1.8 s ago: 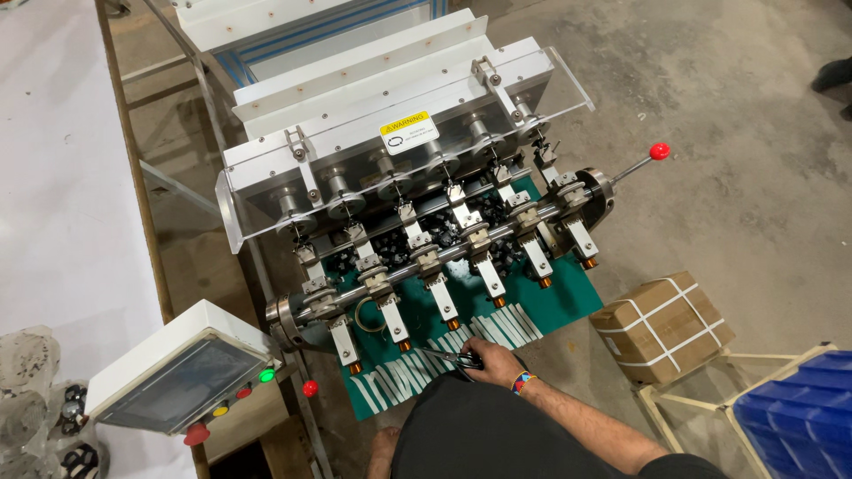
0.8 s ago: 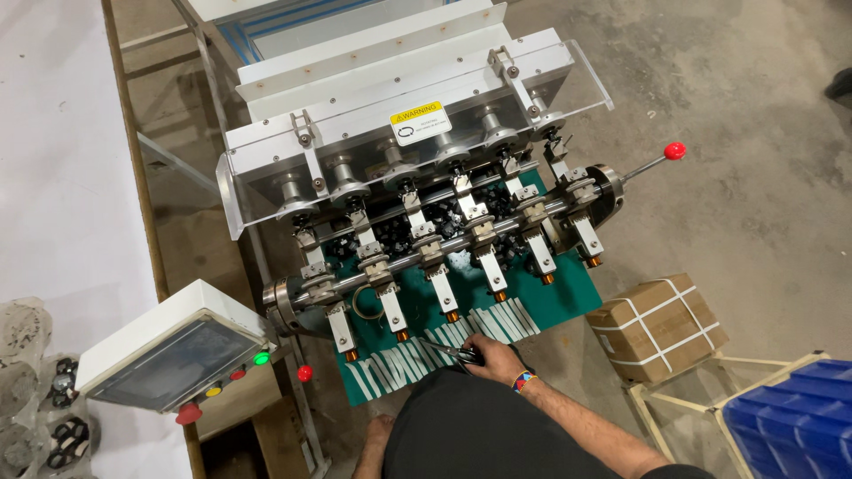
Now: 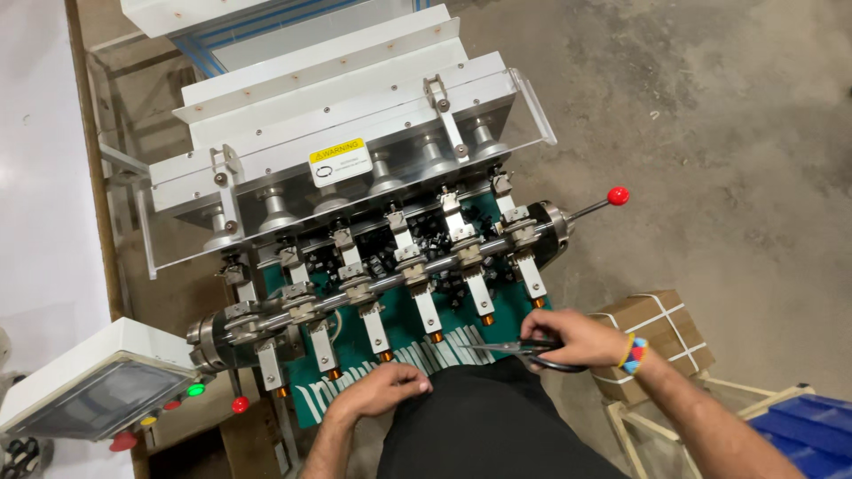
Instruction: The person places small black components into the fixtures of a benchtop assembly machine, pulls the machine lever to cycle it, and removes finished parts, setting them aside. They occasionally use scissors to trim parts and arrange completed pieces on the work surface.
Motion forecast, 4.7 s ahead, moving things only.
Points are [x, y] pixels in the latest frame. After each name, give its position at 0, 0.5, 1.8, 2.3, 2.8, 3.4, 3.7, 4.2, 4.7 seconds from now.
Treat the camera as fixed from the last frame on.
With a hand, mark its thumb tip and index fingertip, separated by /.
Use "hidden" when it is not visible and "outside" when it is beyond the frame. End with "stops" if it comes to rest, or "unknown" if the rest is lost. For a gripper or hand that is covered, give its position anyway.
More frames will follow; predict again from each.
black-handled scissors: [527, 349] [575, 189] [584, 216] [491, 236] [551, 261] [434, 255] [464, 271] [440, 257] [382, 267]
left hand: [425, 386]/[425, 390] [502, 196]/[487, 204] [511, 200]/[499, 199] [440, 210]/[432, 214] [475, 213]/[469, 212] [395, 239]/[387, 244] [399, 227]/[397, 229] [362, 235]/[357, 243] [329, 239]/[324, 244]
right hand: [533, 361]/[528, 341] [589, 202]/[578, 169] [607, 227]/[586, 198] [510, 244]/[498, 219] [572, 273]/[552, 246] [455, 271]/[440, 236] [488, 285]/[467, 256] [463, 282]/[448, 240] [400, 281]/[390, 252]

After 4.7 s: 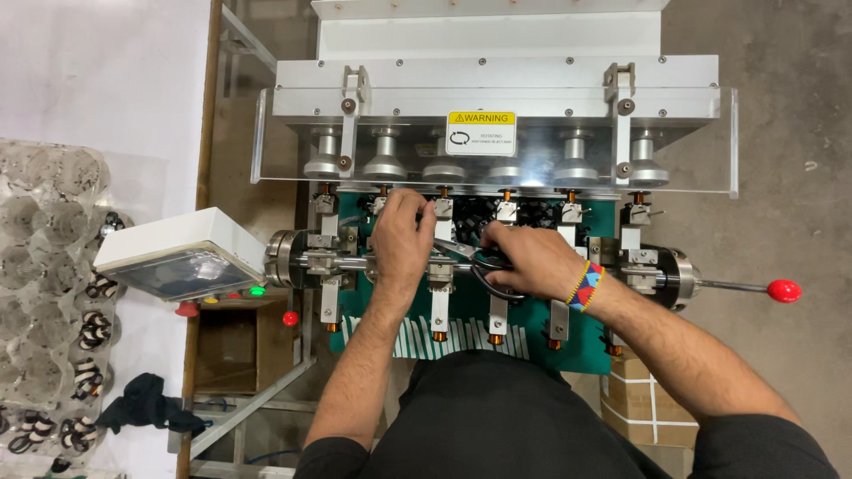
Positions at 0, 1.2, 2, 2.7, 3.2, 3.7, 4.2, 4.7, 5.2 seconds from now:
black-handled scissors: [477, 257] [410, 274] [352, 252] [416, 321] [461, 364] [522, 362] hidden hidden hidden
left hand: [432, 207]/[425, 210] [369, 215]/[364, 215] [315, 221]/[306, 221] [320, 216]/[316, 219] [349, 218]/[347, 218] [356, 225]/[348, 219] [596, 385]/[612, 367] [587, 364]/[577, 361] [593, 371]/[591, 379]
right hand: [490, 279]/[489, 244] [425, 300]/[420, 262] [363, 280]/[372, 236] [435, 343]/[429, 306] [466, 384]/[469, 357] [533, 372]/[533, 351] [564, 297]/[581, 269] [592, 397]/[591, 383] [599, 332]/[583, 335]

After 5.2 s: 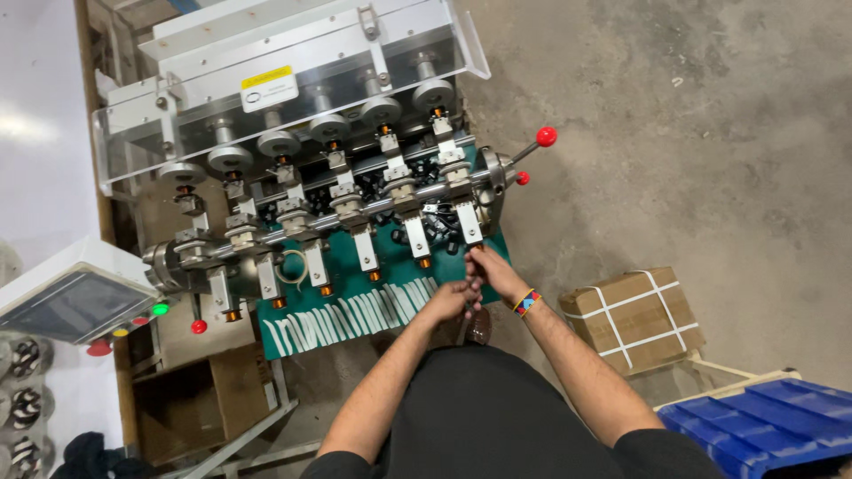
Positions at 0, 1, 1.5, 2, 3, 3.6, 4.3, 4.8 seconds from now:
copper coil on black bobbin: [475, 250] [328, 317] [364, 304] [377, 310] [364, 324] [338, 341] [393, 328] [470, 279]
white tape strip: hidden [437, 297] [437, 297] [437, 297] [386, 354] [348, 342] [397, 328] hidden
left hand: [484, 285]/[487, 294] [334, 324]/[341, 305] [370, 316]/[372, 295] [380, 321]/[375, 304] [360, 345]/[363, 325] [333, 338]/[351, 332] [382, 327]/[391, 297] [425, 252]/[413, 240]
right hand: [473, 247]/[465, 256] [366, 354]/[367, 368] [361, 336]/[369, 353] [436, 285]/[434, 270] [375, 335]/[373, 317] [349, 340]/[348, 334] [392, 339]/[388, 321] [464, 284]/[461, 274]

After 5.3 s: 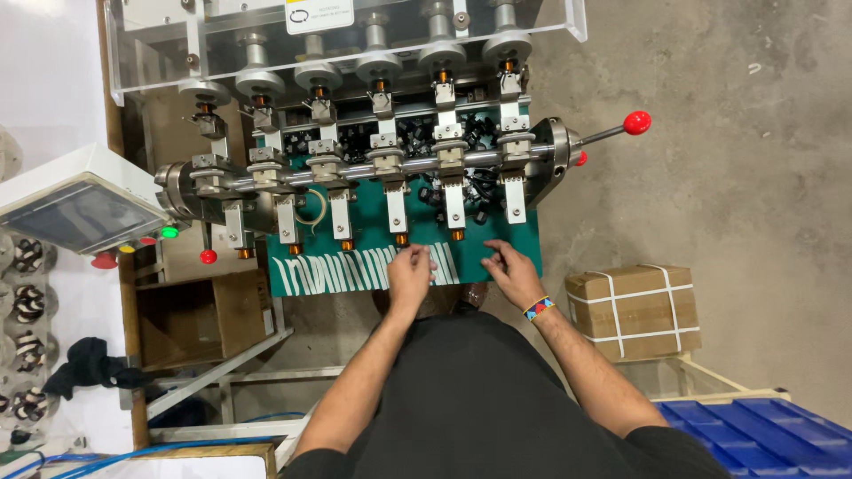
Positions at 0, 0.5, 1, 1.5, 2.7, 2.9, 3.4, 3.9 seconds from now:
copper coil on black bobbin: [457, 236] [435, 273] [356, 272] [383, 272] [399, 278] [405, 276] [373, 278] [396, 297]
white tape strip: [450, 262] [450, 262] [450, 262] [450, 262] [411, 303] [411, 313] [382, 292] [390, 301]
left hand: [428, 242]/[431, 245] [412, 296]/[415, 266] [362, 284]/[363, 259] [383, 281]/[388, 257] [401, 291]/[390, 256] [396, 302]/[398, 273] [366, 287]/[373, 268] [380, 307]/[392, 288]
right hand: [485, 261]/[487, 242] [448, 266]/[442, 290] [388, 290]/[378, 304] [386, 292]/[393, 295] [418, 292]/[418, 284] [405, 282]/[405, 268] [396, 310]/[397, 307] [399, 289]/[399, 274]

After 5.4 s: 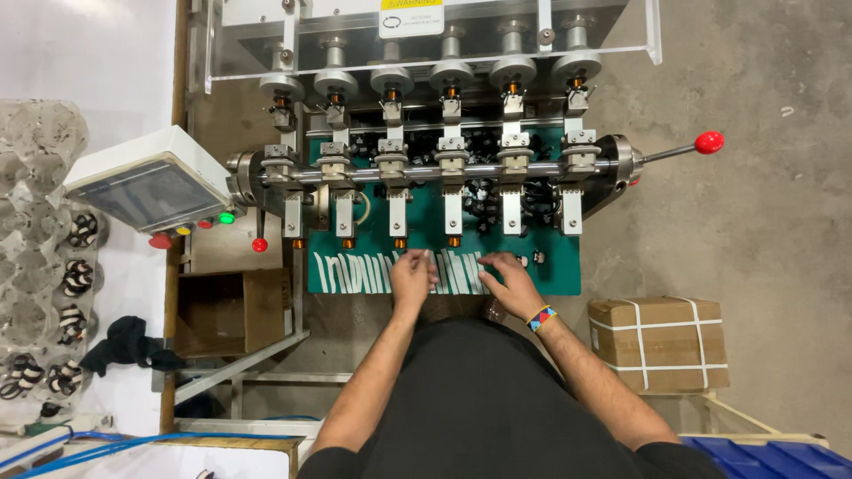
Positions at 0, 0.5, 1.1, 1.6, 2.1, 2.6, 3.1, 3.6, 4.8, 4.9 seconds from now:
copper coil on black bobbin: [454, 241] [427, 299] [420, 265] [466, 271] [457, 272] [411, 280] [413, 264] [421, 252] [444, 280] [437, 282]
white tape strip: hidden [482, 273] [482, 273] [482, 273] [482, 273] [482, 273] [427, 302] [440, 277] [454, 282] [448, 284]
left hand: [429, 247]/[432, 250] [418, 307]/[426, 283] [424, 277]/[433, 256] [457, 278]/[462, 257] [456, 283]/[451, 264] [417, 294]/[413, 271] [416, 290]/[422, 256] [427, 279]/[428, 252] [443, 296]/[449, 254] [438, 299]/[441, 246]
right hand: [482, 274]/[481, 260] [445, 283]/[443, 309] [447, 295]/[442, 303] [454, 298]/[457, 304] [458, 310]/[460, 312] [474, 253]/[477, 246] [422, 279]/[427, 264] [444, 302]/[443, 308] [466, 272]/[459, 261] [456, 277]/[452, 266]

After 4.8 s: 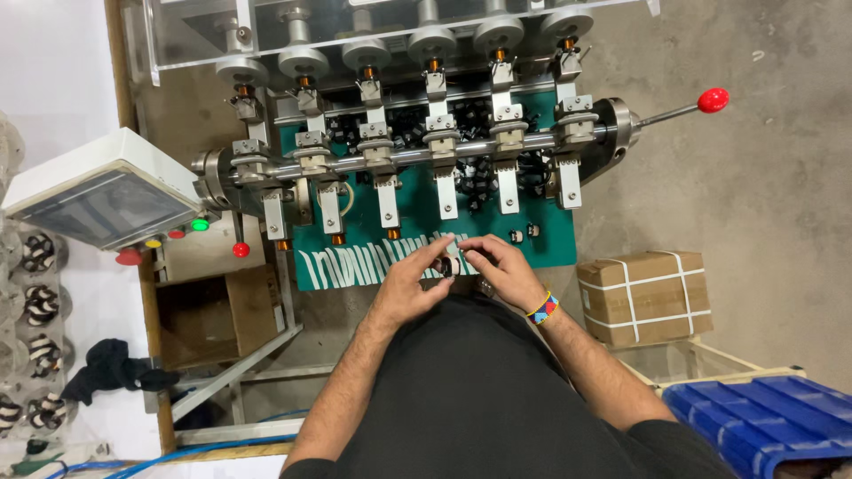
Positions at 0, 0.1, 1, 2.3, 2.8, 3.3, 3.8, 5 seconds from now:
copper coil on black bobbin: [447, 266] [441, 269] [513, 272] [514, 237] stops
copper coil on black bobbin: [393, 233] [393, 233] [393, 233] [397, 282] [400, 273] [433, 258] [419, 279] [415, 279]
white tape strip: hidden hidden [468, 254] [468, 254] [468, 254] [468, 254] [468, 254] [414, 279]
left hand: [446, 282]/[448, 238] [441, 285]/[440, 231] [408, 252]/[409, 246] [394, 293]/[394, 268] [401, 281]/[413, 262] [431, 268]/[429, 246] [422, 290]/[413, 269] [407, 279]/[421, 267]
right hand: [467, 254]/[459, 243] [458, 261]/[451, 249] [512, 269]/[514, 259] [414, 262]/[419, 292] [426, 284]/[426, 293] [426, 290]/[425, 300] [456, 232]/[456, 226] [435, 283]/[433, 278]

